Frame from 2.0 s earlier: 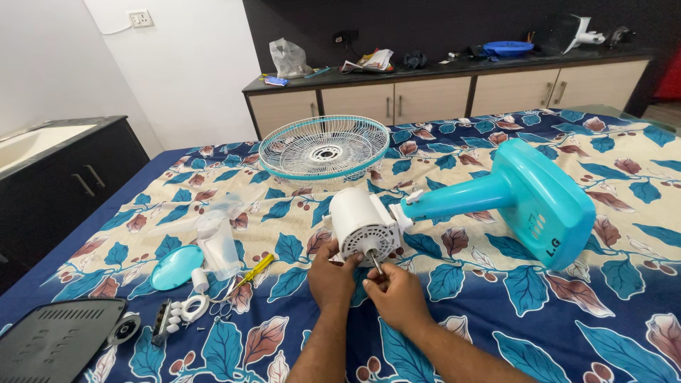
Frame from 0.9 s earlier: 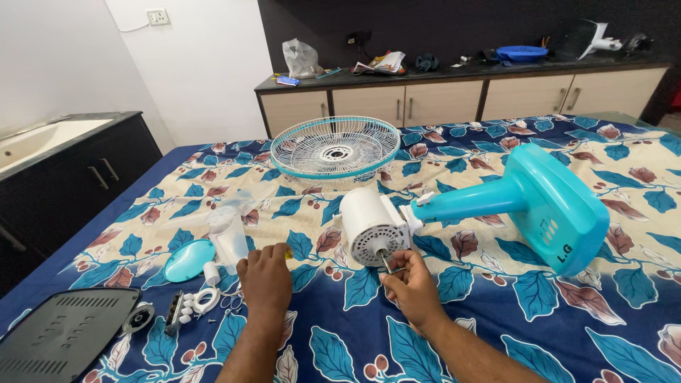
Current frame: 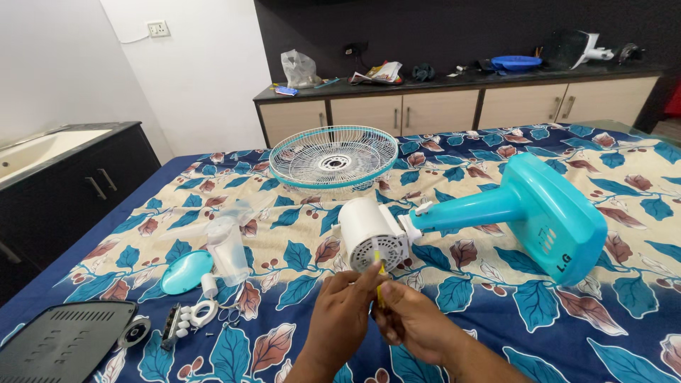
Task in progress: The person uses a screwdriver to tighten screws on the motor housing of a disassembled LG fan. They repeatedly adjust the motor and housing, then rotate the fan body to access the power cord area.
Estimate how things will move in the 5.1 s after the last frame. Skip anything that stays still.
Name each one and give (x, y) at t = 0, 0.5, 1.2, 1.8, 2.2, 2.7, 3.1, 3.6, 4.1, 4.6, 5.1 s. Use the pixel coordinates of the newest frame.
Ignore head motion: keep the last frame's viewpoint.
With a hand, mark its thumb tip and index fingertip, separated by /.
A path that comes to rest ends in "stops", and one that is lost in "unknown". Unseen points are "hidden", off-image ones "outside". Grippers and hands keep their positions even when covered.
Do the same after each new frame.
yellow-handled screwdriver: (380, 279) (403, 265) (377, 300) (380, 301) (379, 295) (380, 297) (379, 296) (380, 299) (381, 296) (378, 299) (375, 302)
left hand: (370, 292)/(378, 261) (333, 288)/(394, 287) (374, 284)/(375, 281) (377, 284)/(374, 278) (374, 287)/(370, 276) (377, 285)/(369, 278) (379, 283)/(373, 279) (379, 285)/(377, 281) (379, 284)/(375, 281) (379, 284)/(378, 284) (379, 285)/(378, 286)
right hand: (388, 280)/(374, 299) (400, 280)/(387, 288) (373, 316)/(370, 324) (377, 313)/(370, 318) (377, 307)/(378, 316) (381, 309)/(381, 310) (382, 307)/(384, 311) (385, 307)/(379, 311) (381, 304)/(374, 311) (376, 310)/(376, 312) (380, 300)/(372, 315)

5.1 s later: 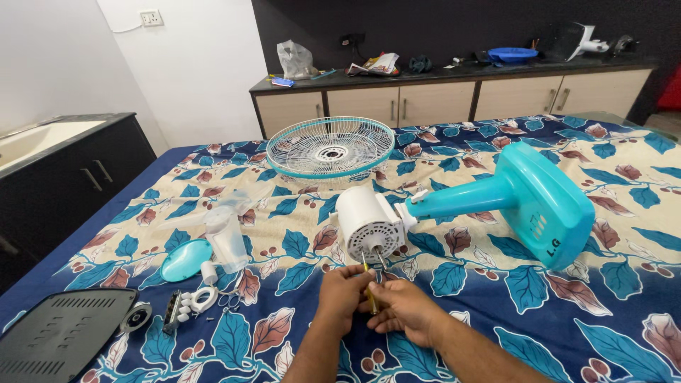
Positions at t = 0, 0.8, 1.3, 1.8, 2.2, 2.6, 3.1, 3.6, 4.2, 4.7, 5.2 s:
left hand: (373, 270)/(372, 271) (374, 268)/(363, 264) (370, 272)/(360, 262) (370, 273)/(359, 261) (372, 268)/(358, 261) (375, 270)/(356, 263) (375, 271)/(359, 263) (370, 271)/(360, 259) stops

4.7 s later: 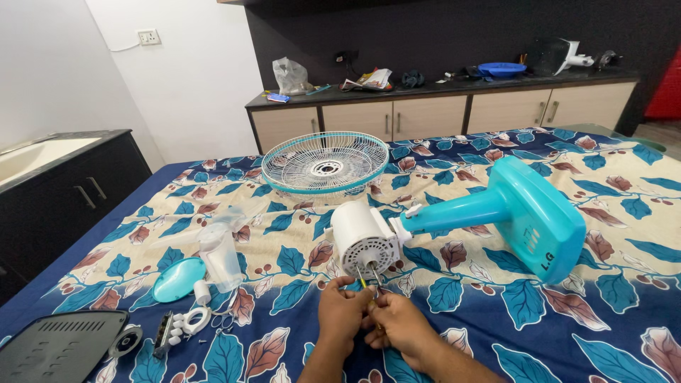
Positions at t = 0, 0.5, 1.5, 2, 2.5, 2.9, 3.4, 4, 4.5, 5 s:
right hand: (369, 308)/(363, 310) (371, 304)/(363, 311) (377, 294)/(362, 310) (364, 311)/(368, 319) (372, 302)/(361, 304) (363, 310)/(365, 319) (371, 304)/(360, 313) (365, 314)/(363, 314) (363, 312)/(364, 319) (373, 300)/(363, 311)

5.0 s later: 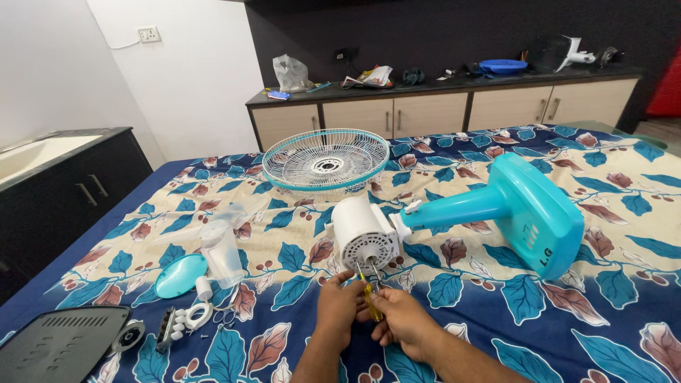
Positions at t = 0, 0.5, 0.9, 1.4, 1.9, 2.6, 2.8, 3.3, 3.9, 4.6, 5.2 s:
yellow-handled screwdriver: (367, 290) (367, 289) (367, 290) (368, 290) (366, 290) (365, 289) (366, 290) (365, 288) (362, 290) (406, 276) (404, 278)
left hand: (363, 281)/(355, 273) (365, 278)/(350, 274) (366, 275)/(347, 274) (367, 279)/(356, 271) (368, 276)/(348, 274) (364, 279)/(349, 273) (365, 278)/(348, 276) (367, 282)/(354, 274) (347, 268)/(349, 277) (376, 280)/(365, 270) (377, 280)/(375, 276)
right hand: (373, 295)/(363, 306) (368, 308)/(365, 308) (368, 297)/(362, 307) (374, 292)/(364, 303) (368, 297)/(366, 307) (363, 303)/(368, 305) (366, 299)/(365, 308) (370, 295)/(362, 304) (365, 303)/(365, 309) (405, 283)/(412, 277) (403, 285)/(409, 278)

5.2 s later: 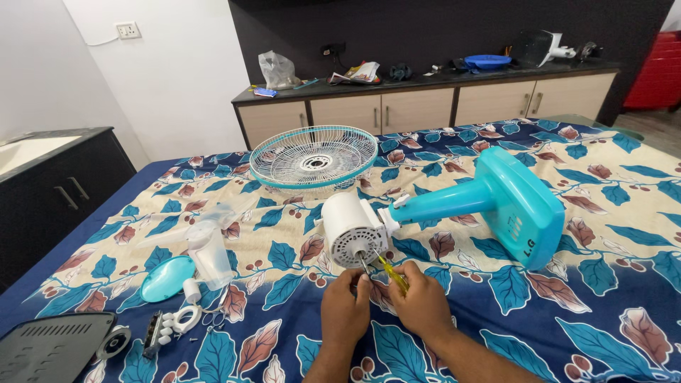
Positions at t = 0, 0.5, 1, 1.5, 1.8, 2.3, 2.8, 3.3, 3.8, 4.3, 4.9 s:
yellow-handled screwdriver: (393, 273) (390, 271) (390, 269) (395, 272) (399, 266) (387, 264) (384, 265) (373, 303) (310, 269) (258, 275) (264, 278)
left hand: (366, 276)/(363, 272) (370, 275)/(369, 275) (372, 277)/(371, 275) (374, 278)/(370, 274) (374, 280)/(370, 276) (376, 280)/(370, 273) (374, 281)/(369, 279) (367, 279)/(370, 294) (303, 269)/(306, 265) (270, 293)/(258, 277) (277, 286)/(267, 273)
right hand: (392, 280)/(398, 273) (390, 275)/(396, 275) (391, 273)/(396, 275) (391, 275)/(402, 272) (394, 270)/(404, 269) (390, 261)/(391, 273) (388, 268)/(386, 279) (369, 309)/(375, 294) (370, 298)/(384, 287) (370, 302)/(382, 298) (508, 242)/(564, 227)

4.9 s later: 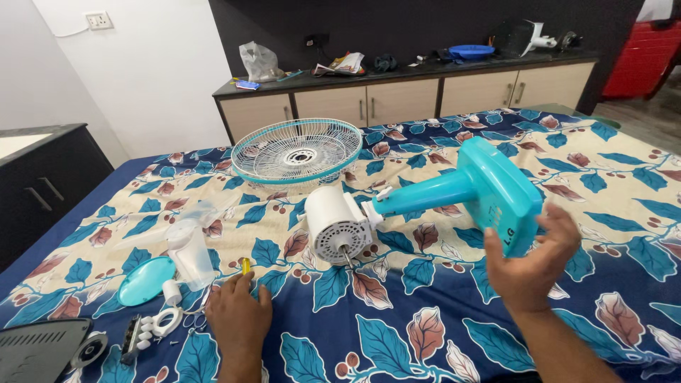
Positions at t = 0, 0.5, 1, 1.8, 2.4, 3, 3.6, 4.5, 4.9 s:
left hand: (260, 285)/(249, 271) (351, 263)/(362, 267) (339, 266)/(350, 274) (344, 274)/(350, 280) (353, 296)/(350, 295) (357, 300)/(353, 297) (261, 303)/(248, 291) (208, 323)/(193, 310) (157, 340)/(114, 329)
right hand: (490, 232)/(543, 216) (490, 242)/(512, 238) (496, 246)/(521, 238) (499, 240)/(531, 226) (501, 241)/(542, 220) (485, 252)/(496, 246) (453, 282)/(454, 273) (371, 291)/(377, 278) (373, 288)/(382, 280)

